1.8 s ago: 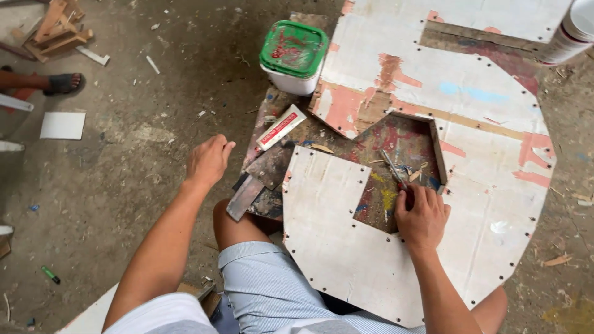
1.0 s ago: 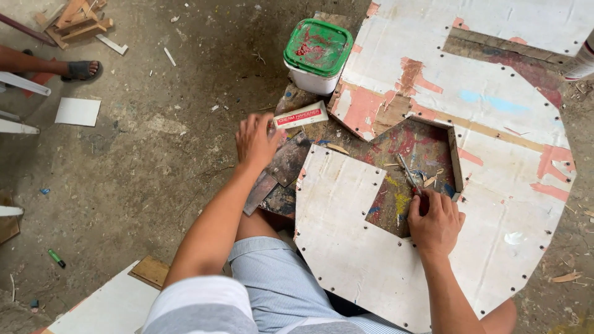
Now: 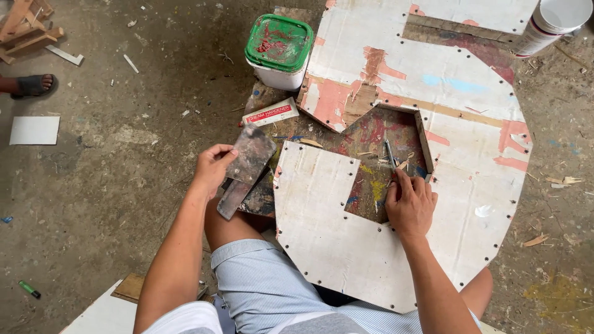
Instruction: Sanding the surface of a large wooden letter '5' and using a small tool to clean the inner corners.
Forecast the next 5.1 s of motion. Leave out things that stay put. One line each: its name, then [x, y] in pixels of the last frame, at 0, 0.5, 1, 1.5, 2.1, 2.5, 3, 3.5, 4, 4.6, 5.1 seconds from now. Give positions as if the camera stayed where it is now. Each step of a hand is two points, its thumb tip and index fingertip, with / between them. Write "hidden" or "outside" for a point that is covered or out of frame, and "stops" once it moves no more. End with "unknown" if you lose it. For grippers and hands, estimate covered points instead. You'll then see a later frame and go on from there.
wide rectangular metal scraper: [251, 155] [367, 179] [365, 122] [378, 101] [387, 105] [377, 116] [369, 146] [361, 152] [353, 150] [348, 138] [381, 125]
left hand: [238, 153]/[236, 147] [350, 187]/[345, 179] [343, 146]/[339, 130] [340, 148]/[339, 131] [341, 149]/[338, 133] [340, 150]/[337, 134] [336, 147]/[337, 133] [332, 146]/[328, 120] [323, 144]/[328, 126] stops
right hand: [394, 185]/[398, 173] [370, 175]/[398, 144] [362, 128]/[373, 114] [350, 119]/[351, 105] [352, 119]/[349, 109] [348, 121]/[356, 112] [356, 125]/[373, 113] [358, 138]/[363, 141] [352, 138]/[362, 141] [354, 131]/[351, 135] [386, 120]/[375, 127]

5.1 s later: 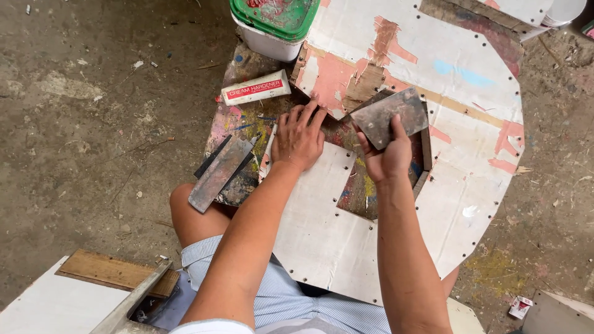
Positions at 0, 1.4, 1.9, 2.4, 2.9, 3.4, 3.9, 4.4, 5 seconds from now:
wide rectangular metal scraper: [390, 117] [375, 72] [369, 86] [403, 128] [364, 142] [355, 140] [330, 128] [361, 146] [342, 135]
right hand: [397, 113]/[381, 118] [363, 94]/[365, 93] [369, 102]/[370, 104] [408, 114]/[402, 113] [356, 127]/[366, 128] [351, 127]/[359, 128] [338, 122]/[332, 126] [362, 131]/[369, 129] [352, 127]/[357, 125]

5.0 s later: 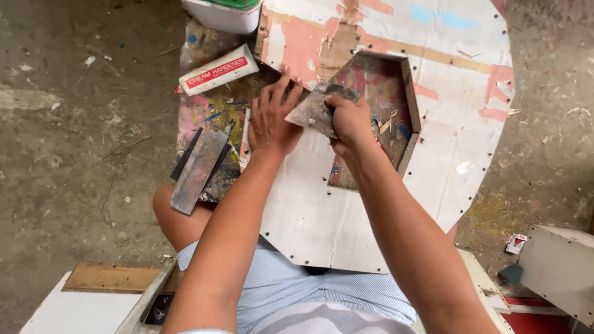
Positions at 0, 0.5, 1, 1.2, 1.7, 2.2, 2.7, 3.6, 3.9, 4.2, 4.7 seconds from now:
wide rectangular metal scraper: [320, 109] [313, 97] [333, 120] [332, 118] [312, 113] [380, 91] [371, 72] [359, 55] [349, 41] [328, 43] [373, 33]
right hand: [329, 99]/[335, 95] [323, 89]/[314, 91] [333, 102]/[338, 101] [331, 100]/[335, 102] [320, 103]/[326, 100] [386, 87]/[382, 89] [346, 84]/[354, 86] [334, 81]/[346, 68] [336, 70]/[342, 64] [333, 71]/[328, 61] [373, 39]/[368, 53]

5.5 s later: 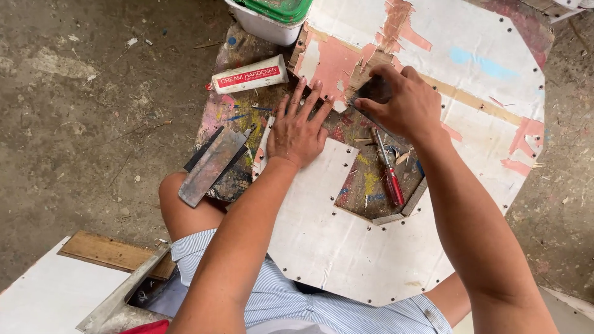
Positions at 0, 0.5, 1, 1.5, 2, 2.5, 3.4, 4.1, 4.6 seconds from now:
wide rectangular metal scraper: [375, 95] [376, 127] [381, 126] [374, 135] [359, 136] [329, 124] [339, 137] [375, 134] [381, 109]
left hand: [319, 126]/[333, 97] [319, 127]/[332, 99] [319, 126]/[330, 100] [318, 126]/[329, 99] [318, 125]/[326, 100] [324, 129]/[328, 100] [312, 123]/[318, 84] [316, 127]/[317, 88] [321, 127]/[318, 83]
right hand: [359, 102]/[371, 76] [354, 106]/[376, 94] [371, 116]/[395, 94] [365, 114]/[371, 112] [358, 119]/[365, 119] [345, 117]/[350, 125] [349, 122]/[358, 130] [391, 120]/[377, 128] [380, 101]/[375, 81]

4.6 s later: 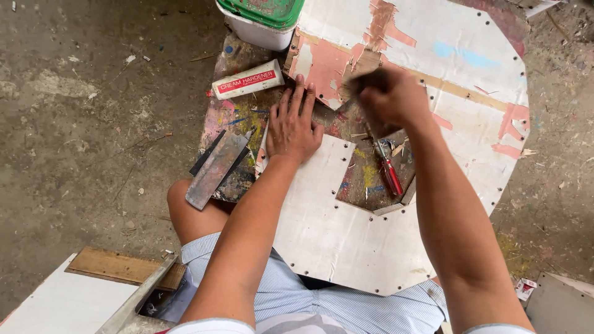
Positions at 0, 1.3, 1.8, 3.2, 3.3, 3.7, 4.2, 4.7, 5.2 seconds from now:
wide rectangular metal scraper: [373, 102] [383, 91] [381, 91] [377, 64] [374, 65] [375, 61] [367, 59] [364, 55] [387, 63]
right hand: [371, 94]/[365, 77] [369, 100]/[379, 104] [367, 105]/[373, 108] [382, 69]/[390, 22] [386, 67]/[363, 8] [349, 96]/[343, 69] [346, 92]/[334, 73] [346, 90]/[329, 74] [349, 88]/[342, 71]

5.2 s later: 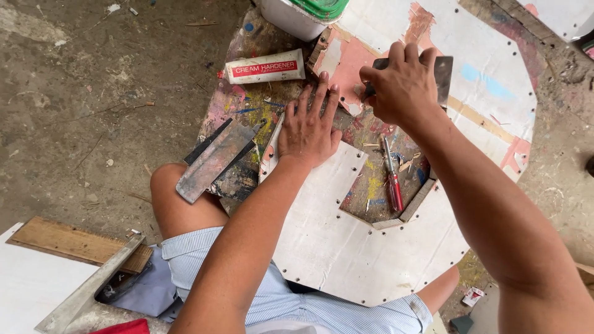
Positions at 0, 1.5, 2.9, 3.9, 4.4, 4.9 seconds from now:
wide rectangular metal scraper: [418, 79] [419, 93] [428, 135] [426, 88] [361, 131] [348, 136]
left hand: [338, 130]/[336, 84] [337, 130]/[337, 85] [328, 126]/[367, 103] [337, 127]/[353, 84] [338, 130]/[349, 85] [334, 106]/[359, 83]
right hand: [372, 97]/[367, 77] [367, 104]/[379, 84] [440, 124]/[427, 115] [413, 93]/[421, 90] [369, 134]/[369, 108] [382, 146]/[370, 111]

